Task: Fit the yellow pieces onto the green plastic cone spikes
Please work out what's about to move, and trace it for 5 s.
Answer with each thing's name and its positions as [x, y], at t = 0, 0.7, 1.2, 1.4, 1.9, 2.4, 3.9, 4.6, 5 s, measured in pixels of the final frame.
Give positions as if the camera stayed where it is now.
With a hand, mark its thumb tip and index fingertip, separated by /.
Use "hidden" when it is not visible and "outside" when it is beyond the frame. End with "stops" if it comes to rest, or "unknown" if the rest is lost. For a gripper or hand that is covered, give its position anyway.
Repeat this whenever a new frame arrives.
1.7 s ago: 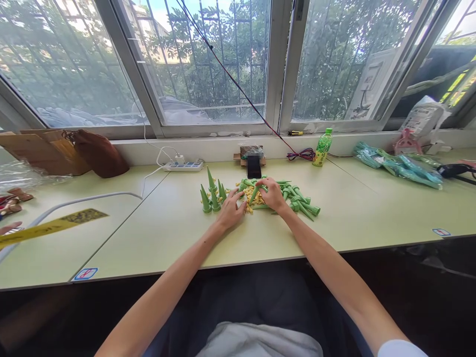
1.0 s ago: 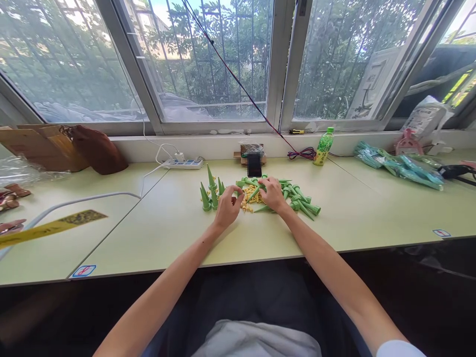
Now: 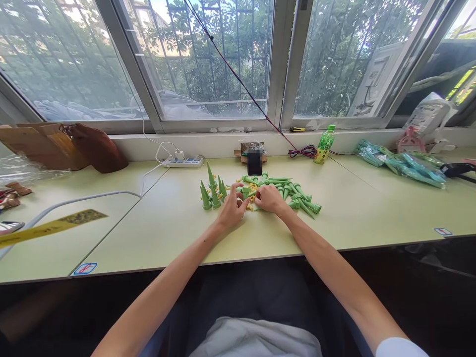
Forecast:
small yellow plastic piece: [254, 197] [249, 190] [248, 189] [247, 190] [248, 191] [246, 192] [248, 190] hidden hidden
right hand: [257, 198]/[258, 200] [250, 190]/[250, 192] [250, 189]/[250, 192] [249, 191]/[248, 190] [249, 194]/[248, 190] [249, 194]/[249, 191] [250, 188]/[250, 190] stops

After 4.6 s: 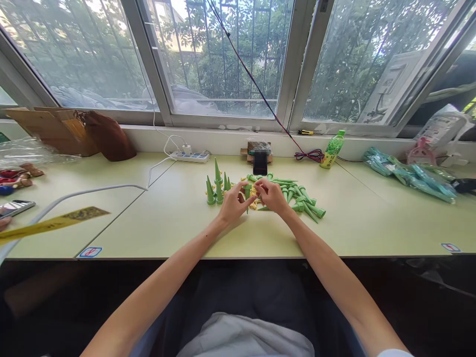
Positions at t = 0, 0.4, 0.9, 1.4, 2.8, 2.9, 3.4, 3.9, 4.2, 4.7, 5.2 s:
right hand: [254, 185]/[255, 190] [254, 186]/[254, 191] [253, 187]/[253, 192] [252, 186]/[252, 193] [252, 190]/[251, 189] [252, 190]/[251, 190] [252, 187]/[258, 198] [250, 188]/[258, 198] [250, 189]/[257, 199] [252, 185]/[261, 199] [248, 190]/[251, 193]

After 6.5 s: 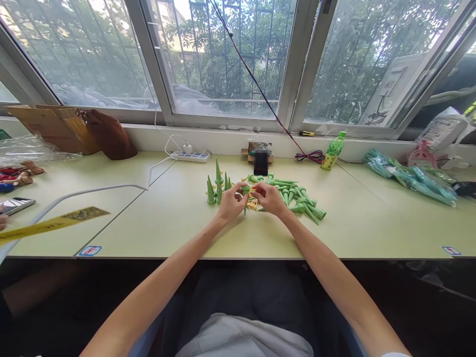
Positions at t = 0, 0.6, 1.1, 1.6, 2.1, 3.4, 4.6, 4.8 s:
right hand: [251, 193]/[252, 192] [253, 188]/[257, 199] [249, 196]/[250, 190] [250, 195]/[252, 194] [253, 189]/[258, 200] [250, 193]/[250, 193] [250, 195]/[248, 190] [250, 195]/[247, 190]

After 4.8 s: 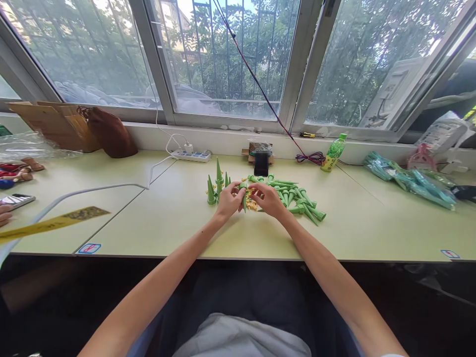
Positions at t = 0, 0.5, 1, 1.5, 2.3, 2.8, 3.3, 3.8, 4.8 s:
green plastic cone spike: [245, 197] [242, 197] [245, 198] [248, 197] [247, 197] [248, 200] [247, 198] [247, 199] [246, 186]
left hand: [245, 189]/[245, 185] [247, 186]/[248, 190] [251, 191]/[251, 188] [249, 188]/[248, 189] [252, 190]/[248, 190] [251, 192]/[250, 187] [250, 189]/[246, 185] [250, 191]/[248, 185] [244, 181]/[249, 201]
right hand: [250, 195]/[247, 190] [248, 197]/[248, 194] [251, 192]/[257, 202] [250, 193]/[250, 189] [251, 192]/[250, 194] [253, 190]/[260, 199] [250, 189]/[255, 198] [250, 189]/[259, 198] [254, 187]/[257, 195]

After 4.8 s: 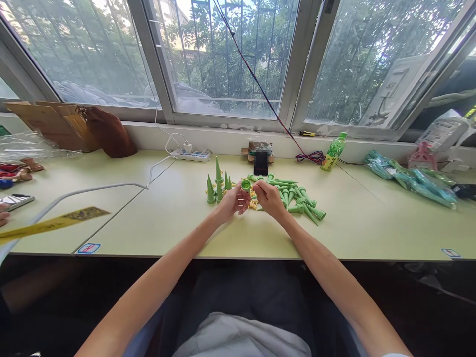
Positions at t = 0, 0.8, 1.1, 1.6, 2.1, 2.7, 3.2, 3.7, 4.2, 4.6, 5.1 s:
left hand: [244, 180]/[249, 200] [253, 191]/[255, 189] [249, 185]/[250, 184] [245, 180]/[248, 203] [251, 186]/[251, 201] [251, 193]/[252, 184] [246, 186]/[243, 189] [249, 186]/[252, 201] [253, 194]/[244, 201] [254, 194]/[251, 196] [251, 185]/[248, 202]

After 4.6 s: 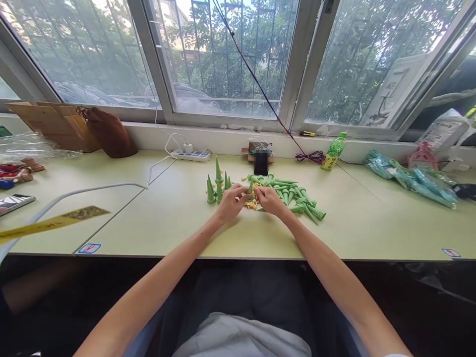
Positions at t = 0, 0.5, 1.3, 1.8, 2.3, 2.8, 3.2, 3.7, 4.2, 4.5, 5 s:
green plastic cone spike: [251, 188] [250, 188] [254, 200] [251, 192] [253, 183] [251, 193] [251, 190] [252, 185] [253, 194] [257, 201] [253, 195]
left hand: [254, 194]/[251, 196] [250, 184]/[248, 201] [255, 197]/[247, 199] [253, 196]/[248, 193] [252, 188]/[249, 186] [251, 187]/[252, 201] [255, 199]/[248, 201] [252, 191]/[251, 182] [254, 191]/[253, 202] [256, 196]/[249, 203] [255, 197]/[251, 193]
right hand: [252, 187]/[259, 198] [255, 184]/[260, 195] [254, 186]/[261, 197] [254, 185]/[260, 197] [258, 179]/[261, 192] [254, 186]/[261, 196] [254, 188]/[262, 198] [258, 181]/[261, 192] [255, 186]/[261, 196] stops

